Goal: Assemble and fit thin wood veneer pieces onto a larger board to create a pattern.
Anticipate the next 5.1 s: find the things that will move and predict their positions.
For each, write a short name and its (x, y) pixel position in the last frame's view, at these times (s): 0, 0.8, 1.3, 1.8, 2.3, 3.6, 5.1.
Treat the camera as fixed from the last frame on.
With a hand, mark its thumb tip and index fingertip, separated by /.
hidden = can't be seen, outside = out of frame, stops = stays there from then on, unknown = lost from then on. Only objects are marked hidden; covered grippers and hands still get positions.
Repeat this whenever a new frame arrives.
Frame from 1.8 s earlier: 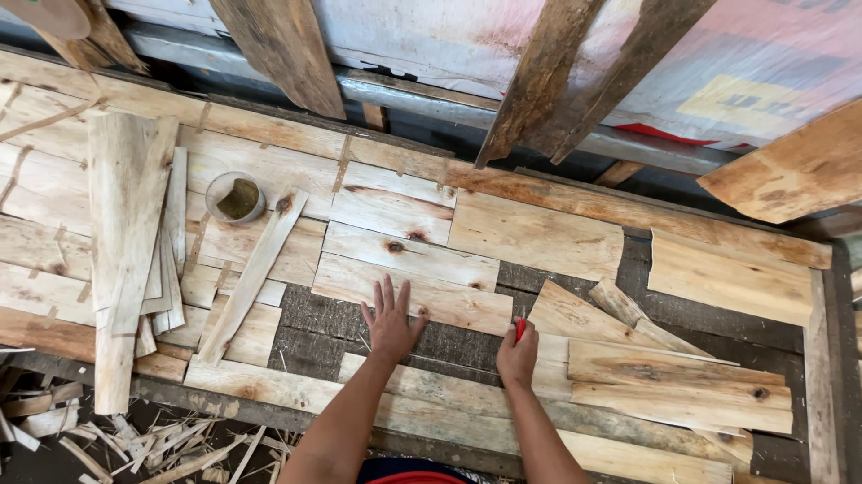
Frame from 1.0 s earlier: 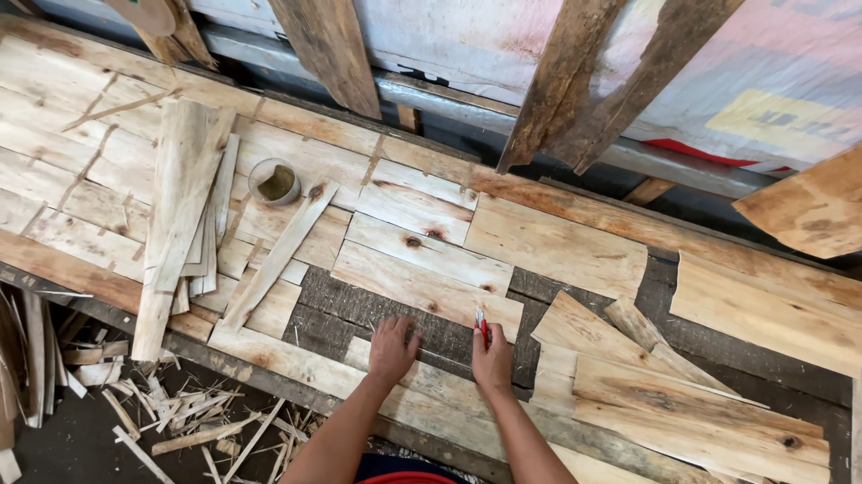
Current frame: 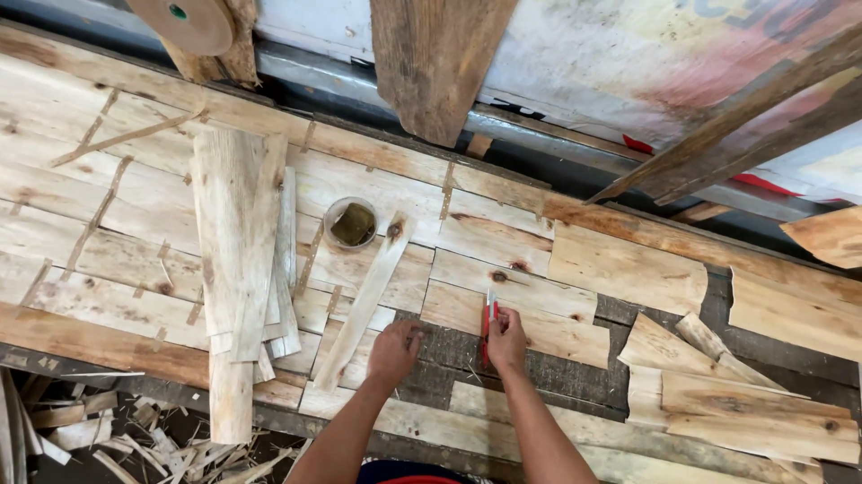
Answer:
red utility knife: (489, 327) (497, 302) (504, 314) stops
long curly strip of brown paper tape: (121, 138) (121, 138) (121, 138) (121, 138) (121, 138) (158, 223) (158, 225)
left hand: (418, 334)/(416, 327) (389, 339)/(387, 335) (374, 339)/(366, 348) (296, 286)/(297, 286) (229, 219)/(232, 217) (240, 221)/(249, 224) (258, 255)/(256, 265)
right hand: (493, 319)/(499, 311) (503, 301)/(509, 298) (448, 308)/(444, 311) (340, 270)/(341, 266) (248, 170)/(260, 153) (256, 164)/(266, 165) (200, 175)/(211, 174)

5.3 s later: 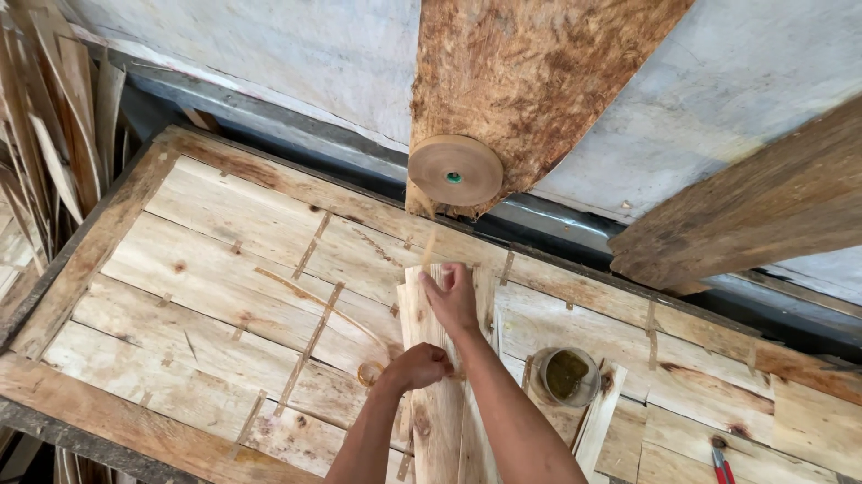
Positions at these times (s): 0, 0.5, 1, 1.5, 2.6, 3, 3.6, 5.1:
long curly strip of brown paper tape: (364, 332) (356, 324) (357, 327) (362, 330) (362, 332) (363, 332) (368, 331) (372, 316)
left hand: (449, 370)/(445, 374) (398, 291)/(396, 296) (378, 258)/(401, 258) (428, 310)/(433, 323) (416, 292)/(427, 316) (429, 303)/(424, 309) (429, 321)/(432, 326) (609, 481)/(611, 470)
right hand: (421, 276)/(443, 267) (428, 248)/(435, 245) (400, 291)/(398, 298) (462, 254)/(459, 240) (422, 288)/(414, 295) (429, 282)/(427, 286) (443, 288)/(438, 301) (608, 469)/(599, 469)

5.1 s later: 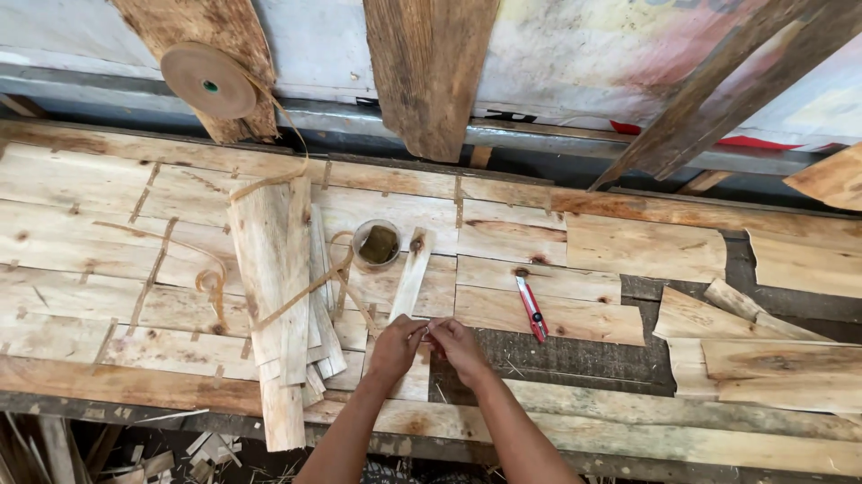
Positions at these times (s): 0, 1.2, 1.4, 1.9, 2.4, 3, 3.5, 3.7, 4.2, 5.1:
plastic cup with sponge: (377, 243) (377, 243) (377, 243) (377, 243) (377, 243) (377, 243) (386, 250) (391, 255) (513, 257) (557, 259)
short strip of brown paper tape: (428, 333) (440, 328) (437, 328) (428, 324) (434, 356) (401, 314) (382, 276) (384, 271) (479, 277) (542, 278)
left hand: (423, 330)/(427, 322) (422, 333)/(421, 330) (422, 330)/(421, 327) (414, 317)/(415, 316) (385, 286)/(373, 268) (400, 299)/(407, 302) (379, 288)/(386, 293) (381, 286)/(388, 289) (472, 290)/(475, 286) (538, 290)/(532, 273)
right hand: (432, 325)/(429, 328) (444, 324)/(447, 322) (426, 327)/(429, 324) (420, 315)/(418, 323) (424, 297)/(415, 306) (435, 263)/(424, 261) (405, 259)/(407, 259) (407, 270)/(407, 269) (518, 275)/(520, 273) (550, 285)/(539, 294)

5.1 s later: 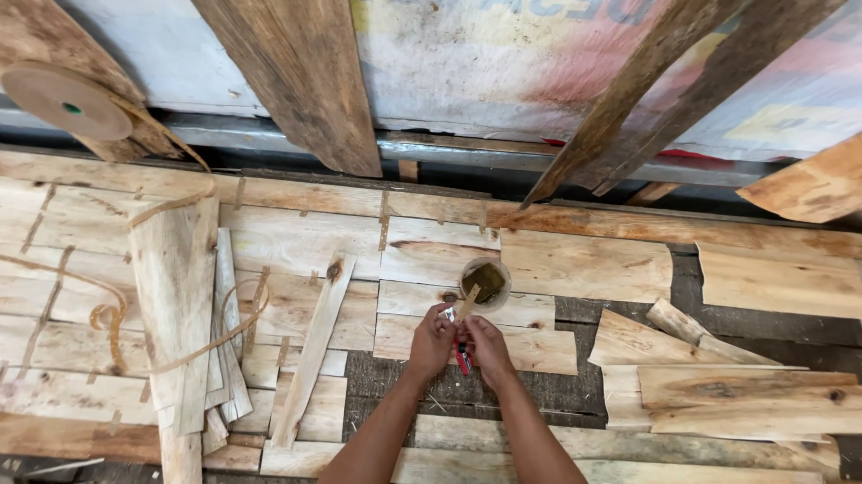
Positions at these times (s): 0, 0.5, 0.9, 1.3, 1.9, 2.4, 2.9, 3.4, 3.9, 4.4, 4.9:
short strip of brown paper tape: (463, 309) (491, 299) (495, 276) (495, 276) (487, 286) (468, 318) (457, 332) (459, 332) (455, 329) (455, 329) (405, 337)
left hand: (454, 325)/(452, 305) (467, 321)/(465, 330) (473, 304)/(469, 316) (476, 300)/(469, 316) (473, 313)/(466, 330) (450, 349)/(444, 367) (432, 366)/(427, 384) (433, 368)/(428, 386) (429, 368)/(426, 386) (428, 372)/(424, 388) (394, 390)/(389, 392)
right hand: (473, 316)/(462, 326) (508, 289)/(508, 289) (492, 285)/(518, 280) (475, 293)/(510, 284) (476, 294)/(510, 288) (480, 291)/(509, 288) (483, 288)/(507, 289) (485, 285)/(505, 287) (496, 272)/(502, 272) (485, 282)/(491, 277) (432, 277)/(437, 278)

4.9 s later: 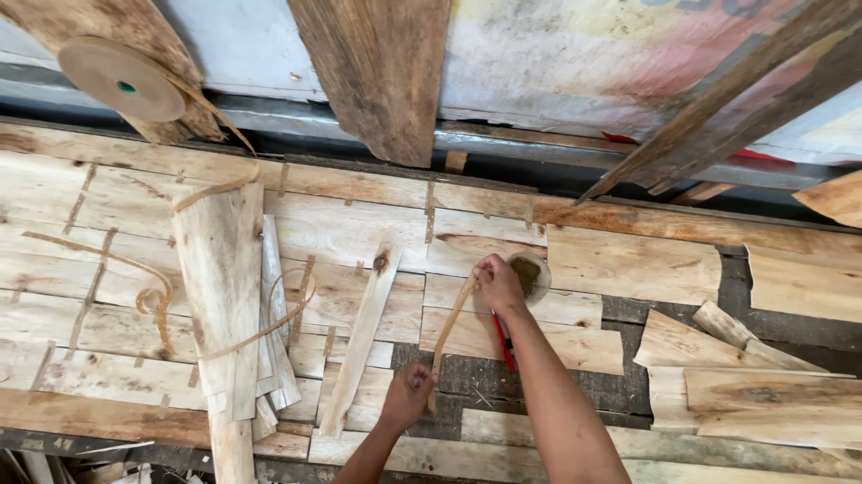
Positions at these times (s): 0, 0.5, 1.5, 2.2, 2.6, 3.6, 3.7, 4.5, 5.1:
short strip of brown paper tape: (447, 327) (422, 339) (423, 329) (425, 333) (425, 332) (423, 314) stops
left hand: (435, 378)/(430, 380) (422, 366)/(403, 376) (416, 282)/(428, 251) (415, 279)/(432, 265) (421, 275)/(428, 268) (426, 280)/(426, 259) stops
right hand: (476, 268)/(480, 268) (438, 280)/(442, 278) (440, 267)/(443, 268) (447, 271)/(447, 271) (447, 270)/(448, 268) (436, 252)/(439, 252) stops

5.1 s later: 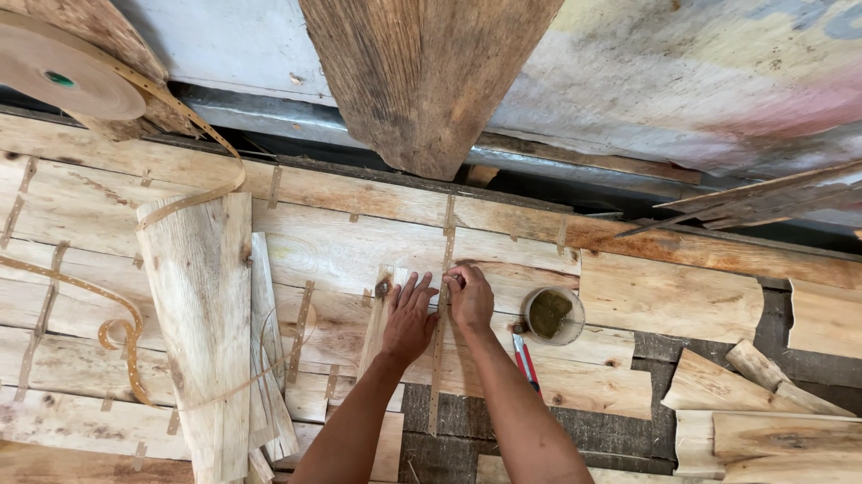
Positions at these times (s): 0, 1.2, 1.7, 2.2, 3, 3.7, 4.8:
right hand: (445, 277)/(450, 275) (441, 275)/(459, 269) (458, 276)/(462, 274) (453, 313)/(463, 313) (448, 316)/(462, 313) (450, 315)/(441, 278) (457, 325)/(437, 298)

